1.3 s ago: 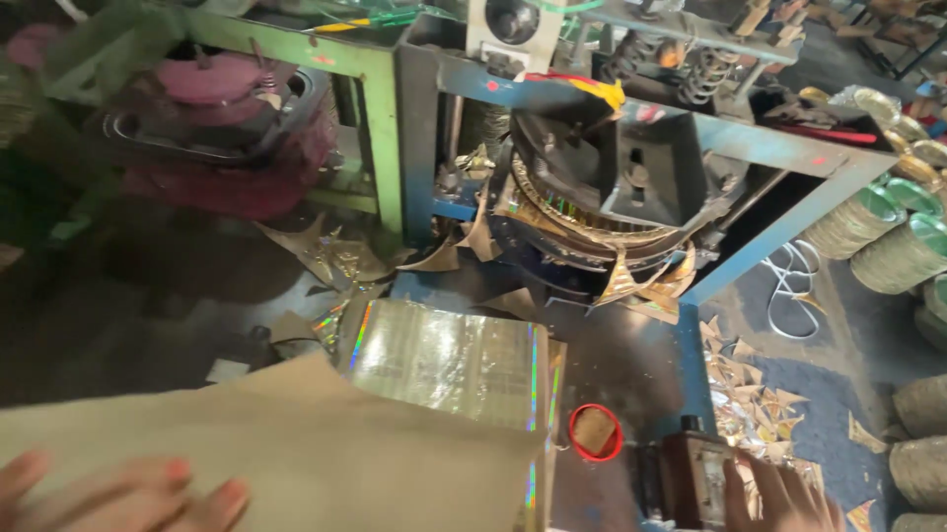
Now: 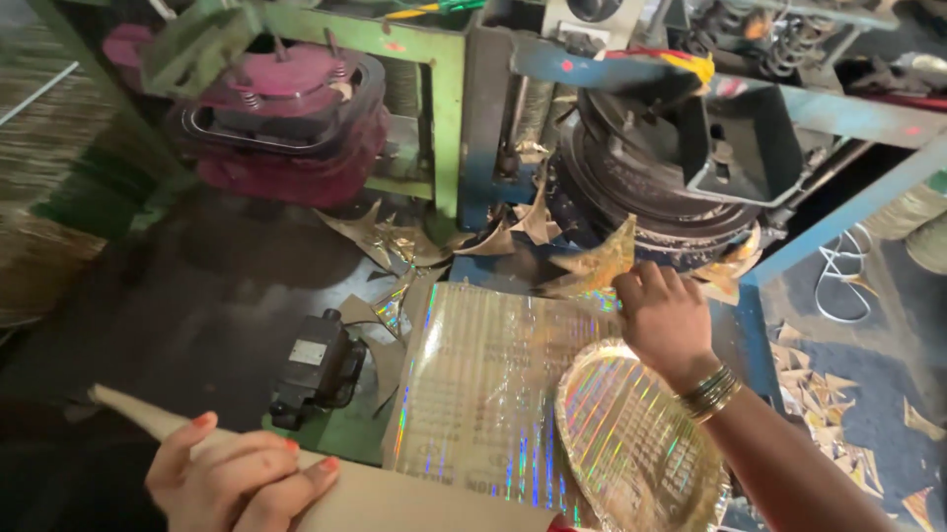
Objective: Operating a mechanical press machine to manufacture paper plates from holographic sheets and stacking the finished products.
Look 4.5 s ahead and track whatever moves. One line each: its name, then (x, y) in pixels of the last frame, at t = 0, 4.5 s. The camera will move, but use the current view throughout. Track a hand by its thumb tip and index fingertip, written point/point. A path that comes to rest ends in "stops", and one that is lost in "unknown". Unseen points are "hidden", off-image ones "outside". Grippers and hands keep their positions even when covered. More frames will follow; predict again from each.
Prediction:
holographic paper sheet: (355, 488) (596, 391)
left hand: (345, 461)/(336, 474) (461, 413)/(460, 410)
right hand: (625, 302)/(627, 287) (706, 485)/(702, 464)

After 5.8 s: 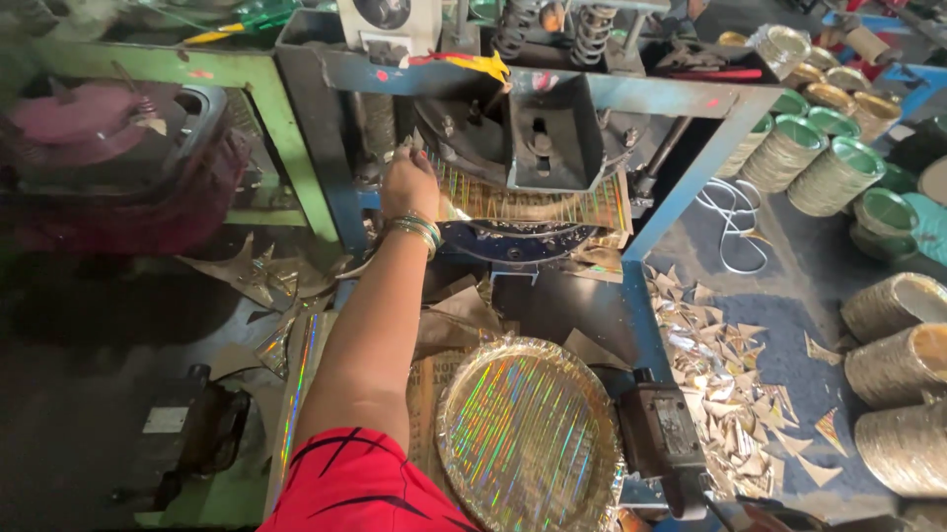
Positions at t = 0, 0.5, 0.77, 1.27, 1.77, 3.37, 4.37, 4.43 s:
gold holographic paper plate: (528, 436) (528, 436) (527, 434) (575, 449) outside hidden hidden hidden
left hand: (421, 149)/(415, 156) (420, 280)/(418, 274) (456, 380)/(441, 370) (515, 440)/(527, 414) (563, 473)/(577, 417) (427, 435)/(420, 409) (407, 329)/(401, 308) (407, 324)/(400, 304)

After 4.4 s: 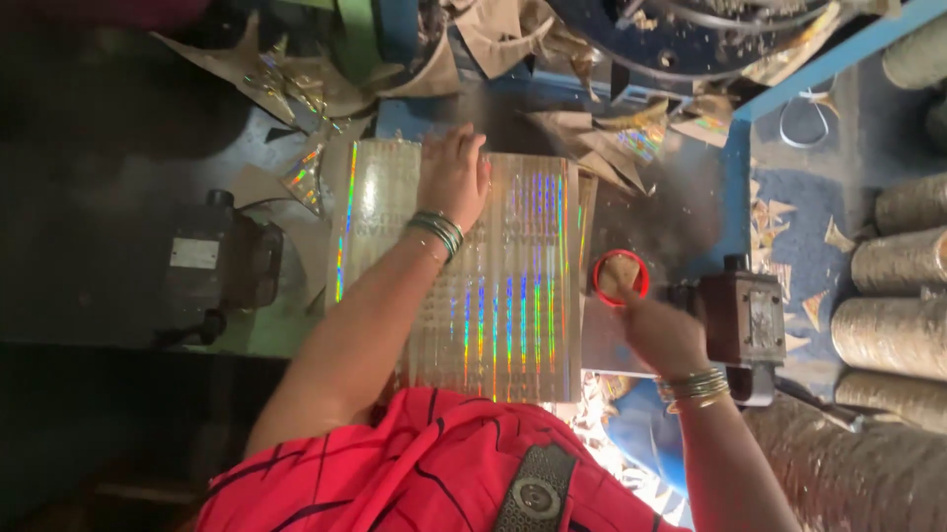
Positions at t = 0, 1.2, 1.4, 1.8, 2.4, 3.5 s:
holographic paper sheet: (459, 273) (474, 282) (480, 282) (488, 279) (497, 258) (506, 281)
left hand: (483, 163)/(479, 136) (452, 172)/(457, 164) (455, 169)/(454, 165) (460, 168)/(459, 165) (459, 167)/(458, 168) (474, 180)/(482, 147)
right hand: (612, 313)/(624, 282) (546, 217)/(538, 201) (552, 202)/(553, 185) (555, 201)/(556, 182) (554, 214)/(543, 196) (866, 446)/(855, 429)

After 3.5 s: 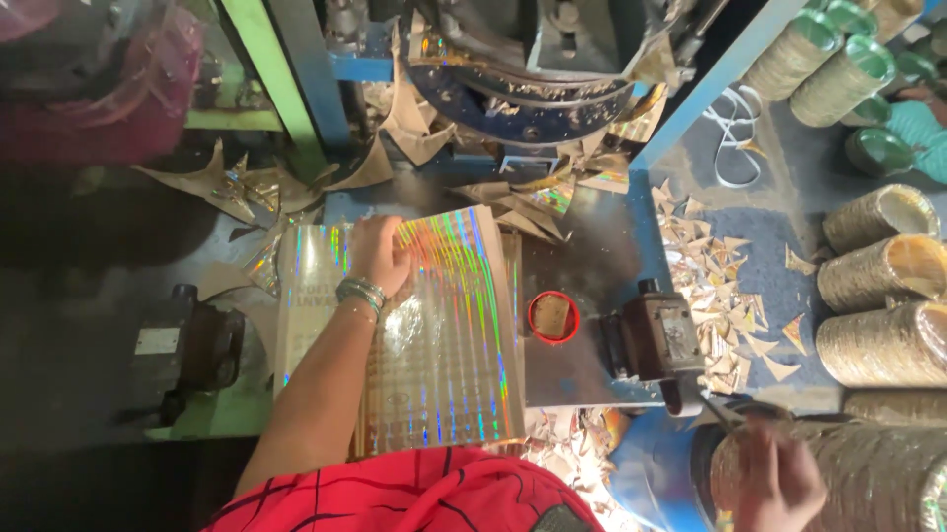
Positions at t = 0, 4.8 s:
holographic paper sheet: (436, 332) (518, 99)
left hand: (400, 249)/(401, 221) (416, 62)/(401, 61)
right hand: (769, 436)/(758, 421) (730, 359)/(724, 343)

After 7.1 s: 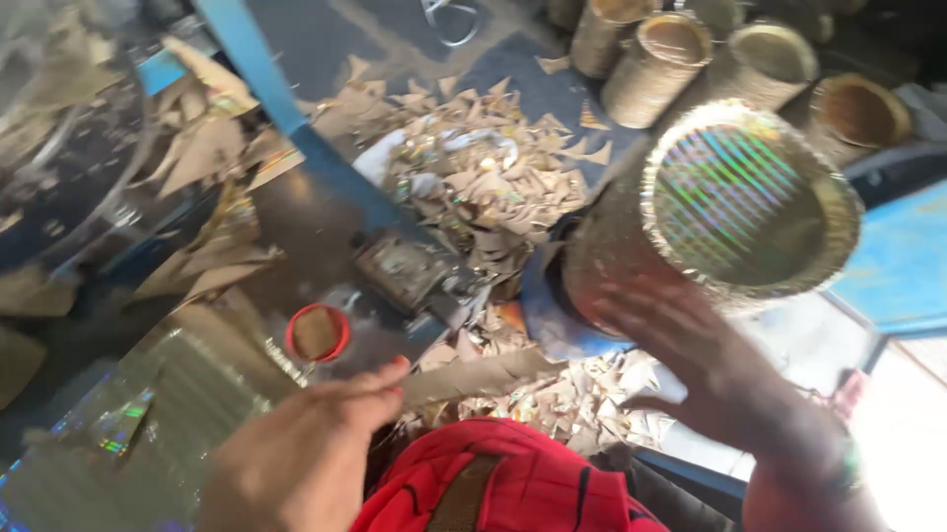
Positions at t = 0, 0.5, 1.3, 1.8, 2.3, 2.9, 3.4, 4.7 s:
gold holographic paper plate: (466, 377) (790, 167) (748, 185) hidden hidden hidden hidden hidden
holographic paper sheet: (141, 436) (141, 436) (141, 436) (141, 436) (141, 436) (141, 436) (141, 436) (172, 452)
triangular foil offcut: (121, 424) (121, 424) (121, 424) (121, 424) (121, 424) (316, 163) (350, 183) (350, 183)
left hand: (356, 405)/(377, 389) (312, 370)/(289, 330) (198, 438)/(168, 436) (142, 503)/(120, 489) (149, 510)/(128, 498) (129, 513)/(108, 497) (87, 402)/(48, 391) (70, 421)/(58, 421)
right hand: (630, 376)/(597, 302) (906, 180)/(915, 156) (699, 216)/(730, 177) (289, 487)/(246, 488) (173, 411)/(148, 409) (283, 193)/(285, 163) (306, 336)/(309, 317) (128, 370)/(113, 366)

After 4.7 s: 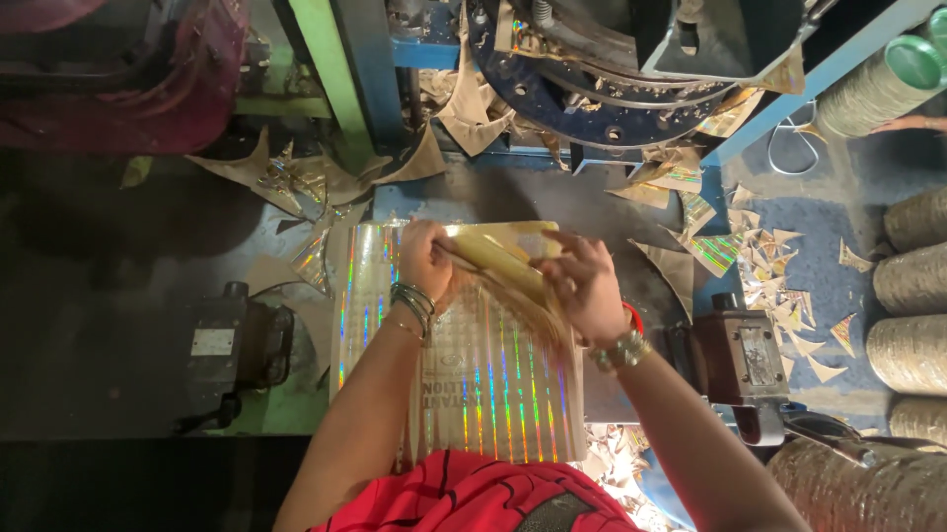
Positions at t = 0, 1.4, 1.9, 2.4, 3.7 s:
holographic paper sheet: (488, 332) (474, 325) (471, 323) (447, 275) (384, 378)
metal press control lever: (829, 439) (829, 439) (817, 438) (815, 466) (843, 445)
left hand: (444, 248)/(445, 244) (450, 250)/(447, 253) (463, 253)/(461, 234) (448, 233)/(435, 218) (383, 340)/(383, 300)
right hand: (545, 268)/(538, 256) (532, 318)/(532, 299) (837, 418)/(827, 392) (839, 479)/(827, 462) (835, 411)/(844, 387)

